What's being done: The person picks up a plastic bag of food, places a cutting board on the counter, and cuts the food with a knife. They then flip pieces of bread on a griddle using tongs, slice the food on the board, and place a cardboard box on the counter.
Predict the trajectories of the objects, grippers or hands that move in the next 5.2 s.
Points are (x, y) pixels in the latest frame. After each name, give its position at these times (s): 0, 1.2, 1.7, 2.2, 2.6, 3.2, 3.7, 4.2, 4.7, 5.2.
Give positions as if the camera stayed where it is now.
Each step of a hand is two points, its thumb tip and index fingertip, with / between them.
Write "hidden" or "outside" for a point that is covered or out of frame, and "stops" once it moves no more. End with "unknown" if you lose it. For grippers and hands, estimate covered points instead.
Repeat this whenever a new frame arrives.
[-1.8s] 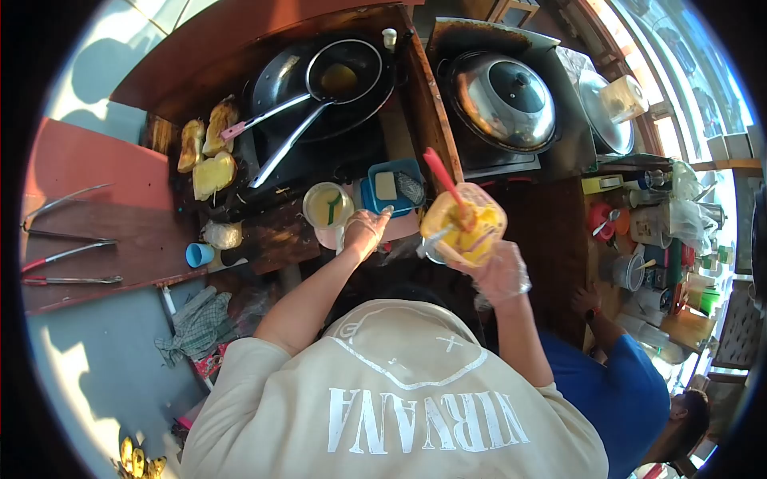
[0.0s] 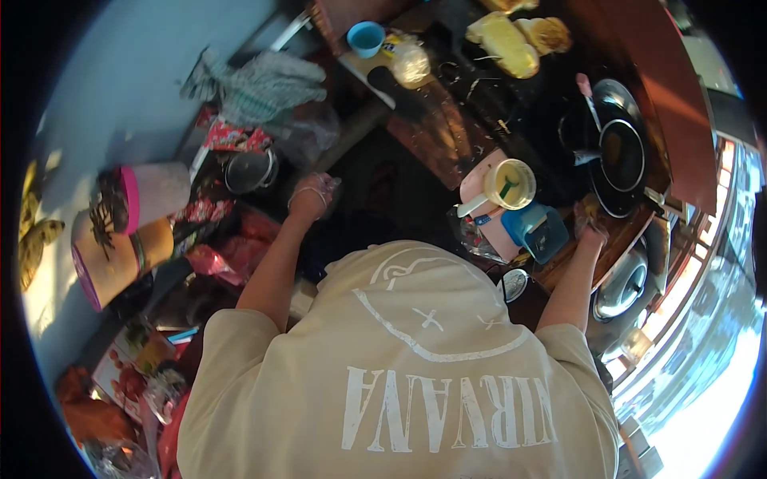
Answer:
round tub of yellow batter with green spoon: (509, 184) (509, 184) (509, 184) (511, 185) (497, 196) (574, 379) (542, 443) (528, 423) (530, 413) (541, 423)
left hand: (335, 186)/(332, 186) (319, 238)/(319, 234) (356, 218)/(352, 211) (502, 184)/(492, 190) (481, 190)/(472, 188) (569, 366)/(576, 351) (549, 368)/(554, 357) (550, 347)/(552, 334) (560, 376)/(563, 366) (567, 380)/(569, 370)
right hand: (593, 211)/(594, 203) (595, 222)/(591, 209) (589, 217)/(587, 207) (512, 275)/(502, 269) (495, 271)/(493, 259) (566, 397)/(562, 394) (535, 445)/(536, 442) (527, 429)/(527, 426) (527, 420)/(529, 416) (519, 416)/(516, 412)

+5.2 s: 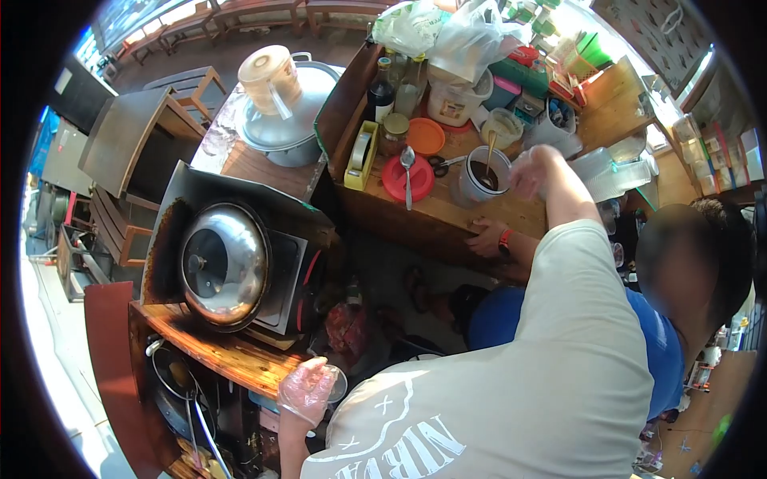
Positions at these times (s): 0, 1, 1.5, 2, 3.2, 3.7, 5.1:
clear plastic cup of dark sauce: (484, 174) (438, 119) (438, 115) hidden hidden hidden hidden
left hand: (331, 377)/(323, 365) (312, 403)/(306, 396) (309, 420)/(306, 416) (319, 445)/(317, 443) unknown
right hand: (504, 185)/(500, 188) (453, 126)/(451, 131) (462, 126)/(462, 122) (211, 393)/(212, 391) (301, 466)/(302, 461) (299, 470)/(300, 460) (331, 443)/(330, 443)

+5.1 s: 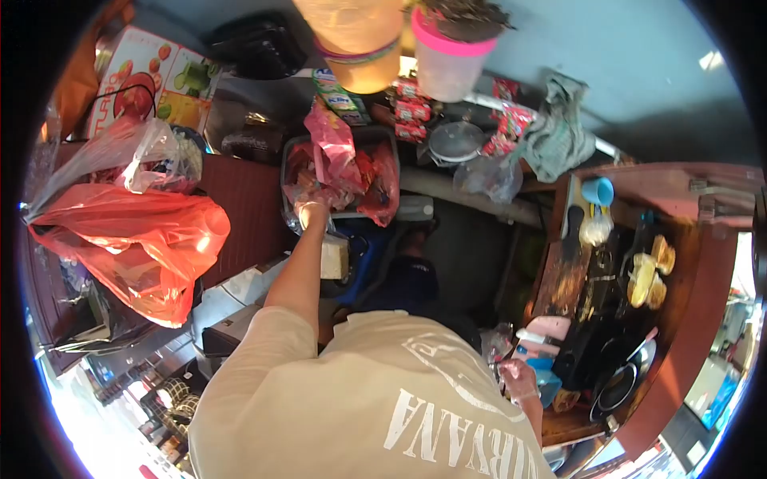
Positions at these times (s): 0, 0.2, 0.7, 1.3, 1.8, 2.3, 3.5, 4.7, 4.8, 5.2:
printed plastic bag of food: hidden hidden hidden (308, 191) (300, 181) (308, 198) (519, 441) (465, 464) (461, 466) (453, 472)
left hand: (319, 192)/(316, 192) (312, 172)/(307, 173) (318, 176)/(311, 178) (303, 161)/(299, 163) (294, 167)/(292, 174) (304, 212)/(307, 214) (541, 345)/(538, 336) (522, 370)/(520, 360) (524, 372)/(525, 362) (530, 373)/(533, 373)
right hand: (501, 369)/(502, 367) (516, 354)/(520, 351) (513, 335)/(514, 331) (505, 342)/(509, 338) (505, 320)/(507, 316) (496, 305)/(498, 305) (530, 448)/(544, 423) (470, 473)/(489, 454) (466, 474)/(485, 455) outside/(475, 462)

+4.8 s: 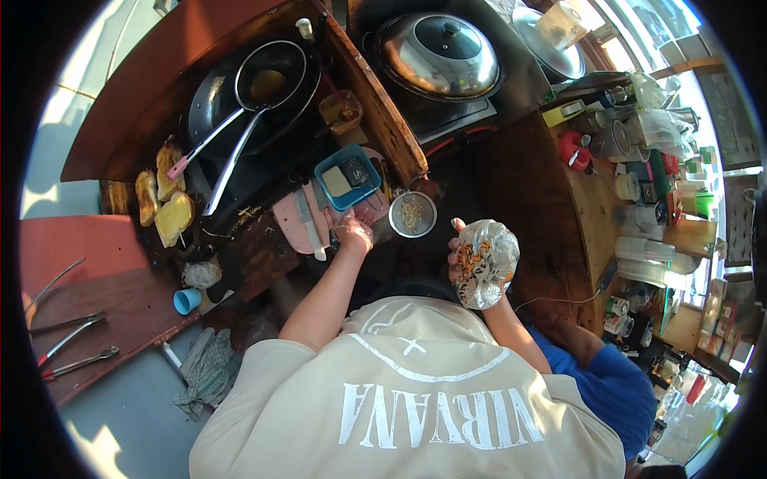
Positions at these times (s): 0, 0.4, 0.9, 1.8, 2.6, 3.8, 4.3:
printed plastic bag of food: (485, 262) (506, 253) (508, 244) (477, 235) (455, 245) (498, 255) (496, 241)
blue container with cheese and grater: (348, 177) (346, 175) (349, 168) (272, 245) (237, 263) stops
left hand: (351, 206)/(344, 205) (345, 201)/(343, 195) (339, 200)/(342, 196) (267, 271)/(268, 261) (248, 304)/(244, 299) (356, 162)/(351, 161) (285, 149)/(270, 144)
right hand: (499, 238)/(459, 224) (518, 231)/(480, 219) (518, 218)/(480, 213) (487, 205)/(443, 205) (466, 218)/(421, 216) (514, 229)/(474, 223) (509, 215)/(470, 209)

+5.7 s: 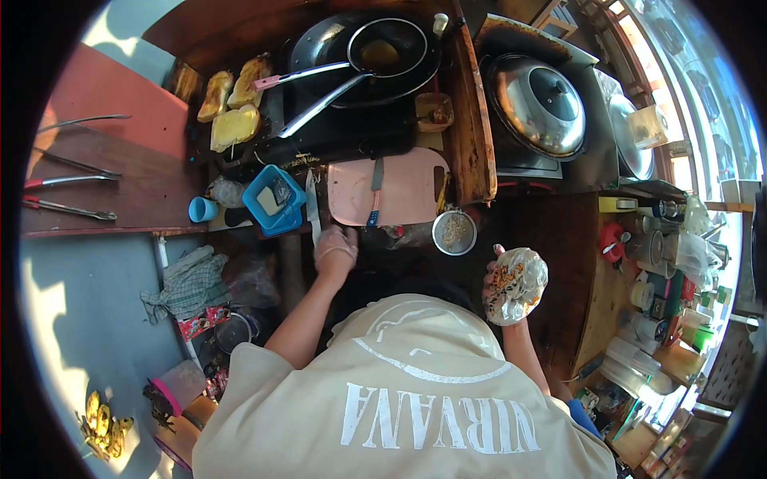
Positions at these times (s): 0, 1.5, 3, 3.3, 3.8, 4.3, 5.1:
printed plastic bag of food: (516, 285) (530, 271) (504, 387) (519, 378) (541, 369) (583, 336) hidden
white-handled knife: (313, 208) (318, 233) stops
small blue-handled knife: (375, 193) (360, 197) (633, 322) (626, 315) (605, 306) (619, 318) hidden
pink cutting board: (387, 188) (368, 197) (597, 283) (607, 303) (596, 305) (606, 305) (606, 305)
left hand: (352, 233)/(345, 231) (355, 209)/(331, 202) (580, 275)/(576, 246) (608, 295)/(606, 281) (595, 292)/(586, 292) (575, 284)/(572, 282) (419, 271)/(421, 260)
right hand: (536, 269)/(501, 249) (554, 256)/(516, 236) (530, 384)/(519, 344) (531, 390)/(534, 341) (555, 372)/(558, 340) (584, 354)/(591, 335) (601, 331)/(598, 326)

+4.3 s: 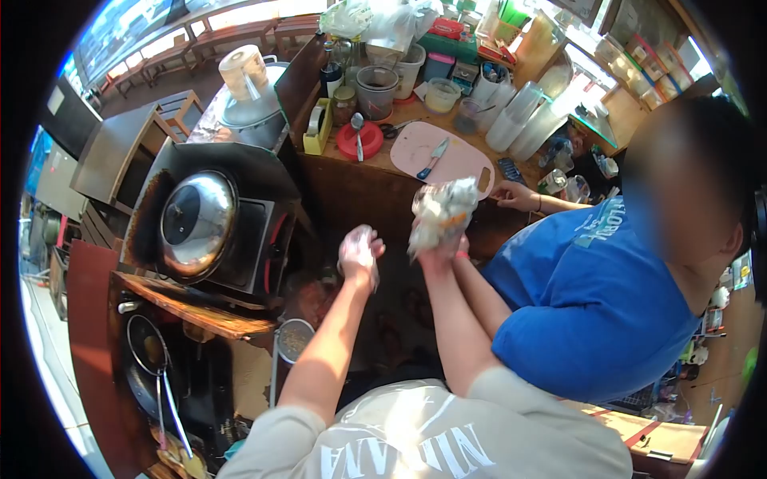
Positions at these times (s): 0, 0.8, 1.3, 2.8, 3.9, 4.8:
left hand: (366, 228)/(367, 226) (310, 396)/(305, 389) (322, 429)/(315, 423) (371, 357)/(374, 355) (349, 370)/(354, 370) outside
right hand: (466, 217)/(445, 203) (460, 170)/(455, 170) (287, 258)/(286, 258) (205, 299)/(194, 278) (218, 315)/(209, 302) (229, 321)/(223, 308)

